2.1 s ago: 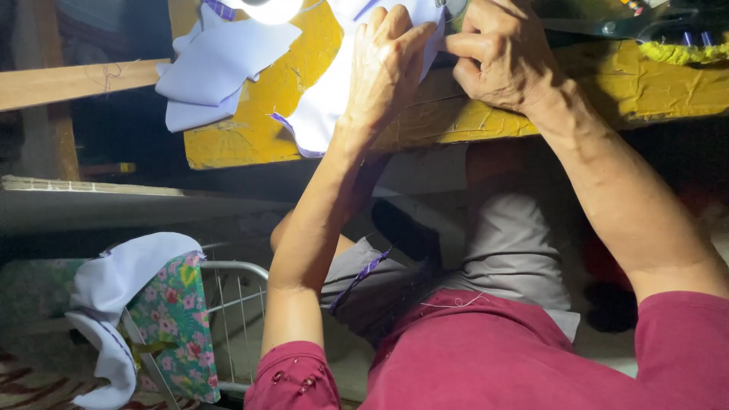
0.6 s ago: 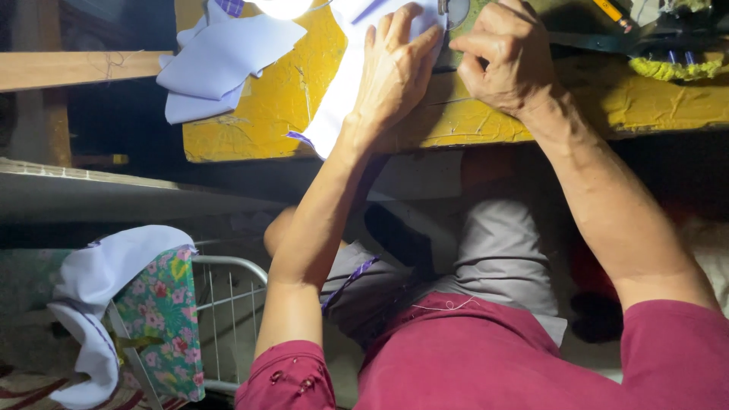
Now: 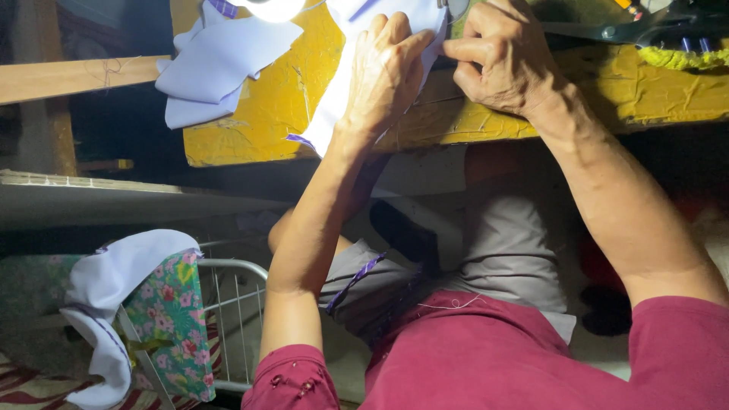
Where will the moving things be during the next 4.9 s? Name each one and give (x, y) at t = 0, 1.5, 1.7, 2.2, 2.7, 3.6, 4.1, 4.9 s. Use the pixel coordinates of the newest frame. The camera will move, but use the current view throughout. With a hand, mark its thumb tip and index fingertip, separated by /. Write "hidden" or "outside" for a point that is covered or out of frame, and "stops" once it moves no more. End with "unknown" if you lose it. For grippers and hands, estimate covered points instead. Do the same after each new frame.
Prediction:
white fabric piece with purple trim: (353, 55) (353, 53) (353, 52) (354, 46) (359, 41) (364, 40) (366, 33) (379, 24)
left hand: (418, 41)/(429, 36) (427, 50)/(440, 26) (428, 45)/(438, 25) (421, 38)/(423, 38) (417, 40)/(426, 28) (426, 65)/(438, 36) (436, 50)/(444, 24) (423, 53)/(430, 33)
right hand: (468, 55)/(446, 49) (470, 40)/(439, 20) (475, 35)/(455, 26) (473, 45)/(446, 43) (474, 55)/(452, 49) (472, 41)/(437, 30) (471, 33)/(440, 19) (478, 56)/(459, 55)

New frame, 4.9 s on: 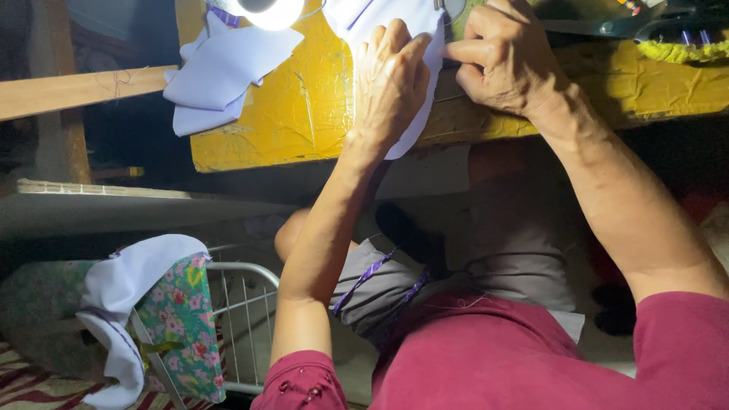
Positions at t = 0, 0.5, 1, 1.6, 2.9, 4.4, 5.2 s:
white fabric piece with purple trim: (376, 28) (386, 27) (381, 26) (373, 21) (386, 22) (403, 17) (400, 19)
left hand: (420, 55)/(427, 35) (432, 60)/(438, 53) (427, 67)/(436, 43) (429, 44)/(429, 41) (432, 54)/(430, 55) (420, 51)/(425, 48) (435, 52)/(436, 64)
right hand: (475, 56)/(456, 55) (476, 48)/(446, 44) (467, 42)/(433, 38) (468, 33)/(444, 23) (467, 44)/(438, 39) (471, 54)/(454, 55) (478, 45)/(447, 31)

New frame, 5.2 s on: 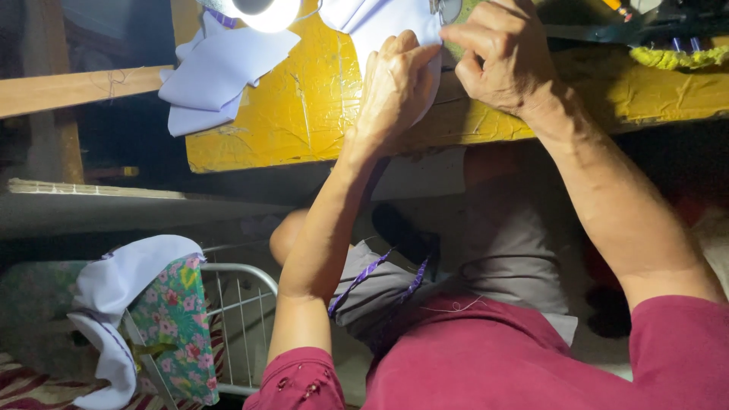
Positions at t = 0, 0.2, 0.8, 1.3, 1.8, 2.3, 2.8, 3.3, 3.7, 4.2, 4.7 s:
white fabric piece with purple trim: (396, 23) (395, 22) (389, 23) (399, 39) (401, 36) (412, 27) (409, 19) (410, 19) (408, 20) (395, 25) (387, 22)
left hand: (431, 56)/(432, 68) (440, 78)/(438, 53) (421, 55)/(427, 27) (435, 66)/(419, 73) (435, 68)/(422, 82) (405, 52)/(407, 53) (428, 38)/(425, 45) (433, 44)/(439, 39) (437, 48)/(442, 46) (435, 67)/(441, 59) (433, 54)/(438, 44)
right hand: (474, 50)/(443, 36) (466, 47)/(438, 40) (466, 39)/(438, 26) (476, 49)/(454, 51) (476, 50)/(452, 46) (472, 57)/(444, 51) (476, 62)/(462, 55) (477, 60)/(469, 60) (475, 56)/(450, 50) (462, 47)/(437, 42) (461, 36)/(436, 30)

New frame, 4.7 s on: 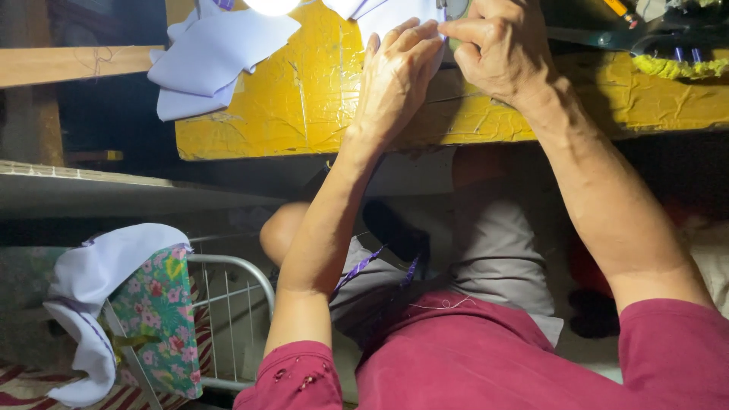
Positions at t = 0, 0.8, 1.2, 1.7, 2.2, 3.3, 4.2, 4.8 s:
white fabric piece with purple trim: (392, 14) (408, 11) (412, 12) (411, 12) (407, 14) (401, 16) stops
right hand: (466, 33)/(441, 25) (478, 51)/(445, 38) (477, 57)/(452, 47) (475, 54)/(452, 44) (470, 49)/(443, 34) (482, 43)/(455, 35) (478, 54)/(478, 57) (469, 39)/(442, 27)

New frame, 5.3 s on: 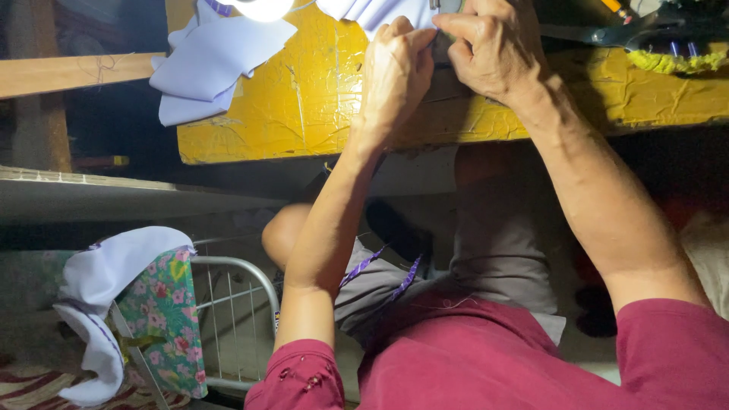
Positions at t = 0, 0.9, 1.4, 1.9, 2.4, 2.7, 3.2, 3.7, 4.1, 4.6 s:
white fabric piece with purple trim: (390, 11) (393, 11) (391, 11) (388, 10) (378, 10) (393, 20) (386, 14) (387, 7) (390, 11) (404, 37)
left hand: (420, 48)/(433, 37) (421, 43)/(429, 31) (417, 45)/(430, 35) (417, 52)/(429, 48) (410, 46)/(434, 36) (413, 44)/(436, 37) (425, 45)/(423, 43) (422, 36)/(419, 40) (420, 40)/(420, 32) (417, 79)/(414, 64)
right hand: (462, 37)/(434, 16) (471, 48)/(468, 57) (471, 44)/(471, 57) (464, 44)/(437, 33) (467, 35)/(437, 18) (469, 29)/(442, 20) (468, 48)/(454, 51) (472, 44)/(468, 51) (470, 41)/(437, 28) (465, 50)/(433, 46)

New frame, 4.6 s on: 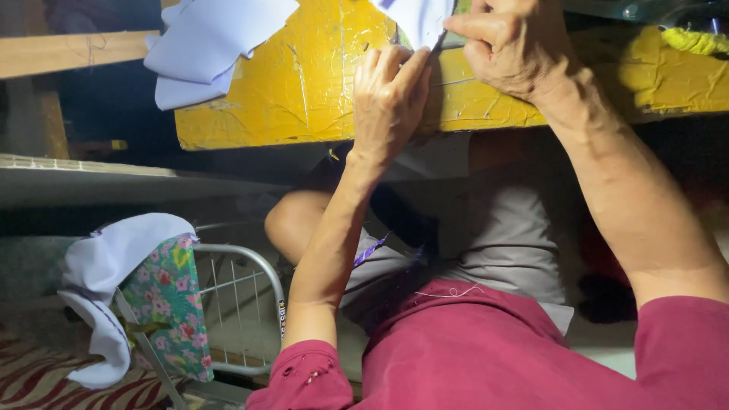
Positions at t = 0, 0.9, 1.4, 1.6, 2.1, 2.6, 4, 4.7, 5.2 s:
white fabric piece with purple trim: (415, 16) (421, 17) (425, 10) (427, 6) outside outside (411, 7) outside (401, 3)
left hand: (428, 63)/(425, 46) (409, 52)/(419, 40) (424, 27)/(421, 28) (425, 27)/(420, 19) (420, 7)/(415, 21) (427, 8)/(421, 27) (412, 9)/(391, 5) (406, 17)/(379, 8) (376, 37)/(377, 33)
right hand: (481, 31)/(446, 26) (459, 34)/(442, 30) (444, 30)/(442, 25) (448, 17)/(446, 24) (436, 11)/(439, 8) (437, 5)/(438, 8) (421, 20)/(428, 11) outside unknown

